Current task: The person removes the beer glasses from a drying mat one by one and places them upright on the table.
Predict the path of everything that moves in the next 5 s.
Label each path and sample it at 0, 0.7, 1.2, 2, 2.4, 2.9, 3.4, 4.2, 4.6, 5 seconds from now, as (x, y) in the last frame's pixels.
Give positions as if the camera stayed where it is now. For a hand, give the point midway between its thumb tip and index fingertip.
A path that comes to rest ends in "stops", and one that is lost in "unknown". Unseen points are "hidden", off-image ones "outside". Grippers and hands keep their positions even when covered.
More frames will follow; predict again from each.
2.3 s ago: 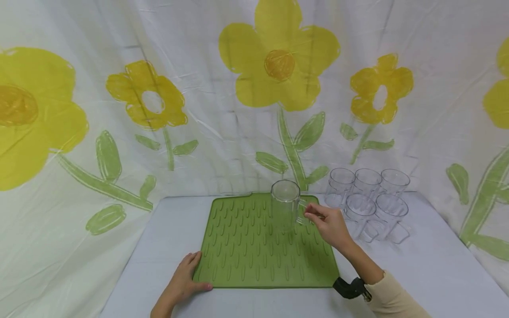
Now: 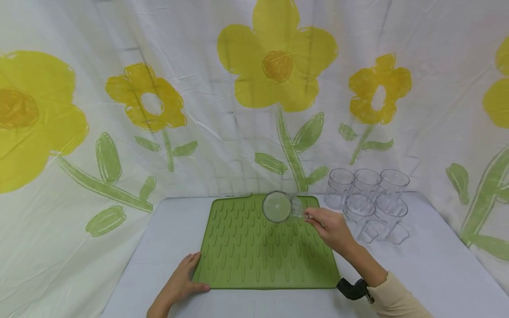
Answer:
clear glass beer mug: (281, 206) (281, 211) (283, 212) (281, 215) (279, 216) (277, 218) (275, 218) (275, 220) stops
right hand: (300, 217) (300, 222) (302, 224) (300, 226) (299, 228) (297, 228) stops

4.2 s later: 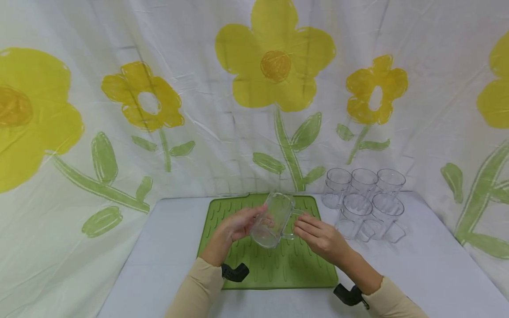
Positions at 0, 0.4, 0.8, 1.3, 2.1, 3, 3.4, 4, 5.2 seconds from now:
clear glass beer mug: (273, 220) (273, 221) (273, 222) (272, 221) (270, 223) (274, 228) (277, 230) (278, 230) (282, 229)
left hand: (268, 213) (268, 215) (267, 216) (266, 218) (263, 217) (267, 227) (269, 230) stops
right hand: (292, 230) (293, 230) (293, 231) (292, 230) (297, 222) (299, 216) (297, 220) (297, 222) (303, 222)

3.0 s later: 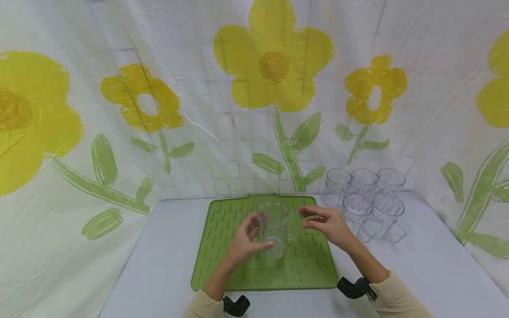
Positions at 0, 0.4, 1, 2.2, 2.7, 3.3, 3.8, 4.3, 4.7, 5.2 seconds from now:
clear glass beer mug: (274, 229) (276, 230) (278, 231) (281, 230) (287, 223) (295, 209) (306, 195) (318, 184) (327, 177) (339, 171)
left hand: (266, 228) (268, 231) (269, 232) (272, 232) (271, 234) (260, 235) (246, 239) (227, 245) (210, 252) (200, 268)
right hand: (298, 217) (296, 221) (297, 223) (303, 223) (309, 218) (319, 208) (330, 197) (342, 189) (352, 184) (363, 177)

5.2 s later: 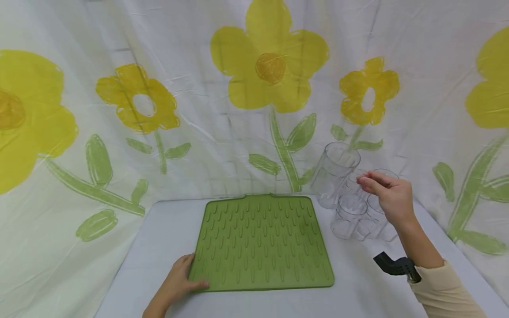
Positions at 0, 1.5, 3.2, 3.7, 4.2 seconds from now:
clear glass beer mug: (334, 170) (385, 159) (434, 194) (425, 208) (418, 212)
right hand: (358, 177) (414, 165) (461, 208) (457, 216) (444, 223)

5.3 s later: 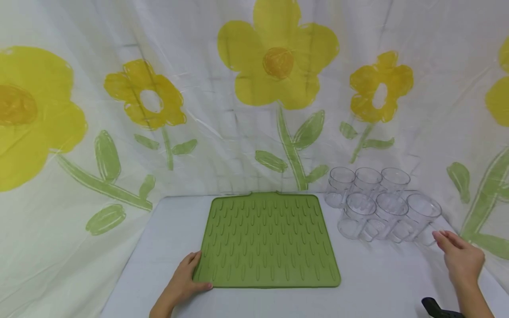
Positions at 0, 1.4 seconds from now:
right hand: (438, 233) (449, 232)

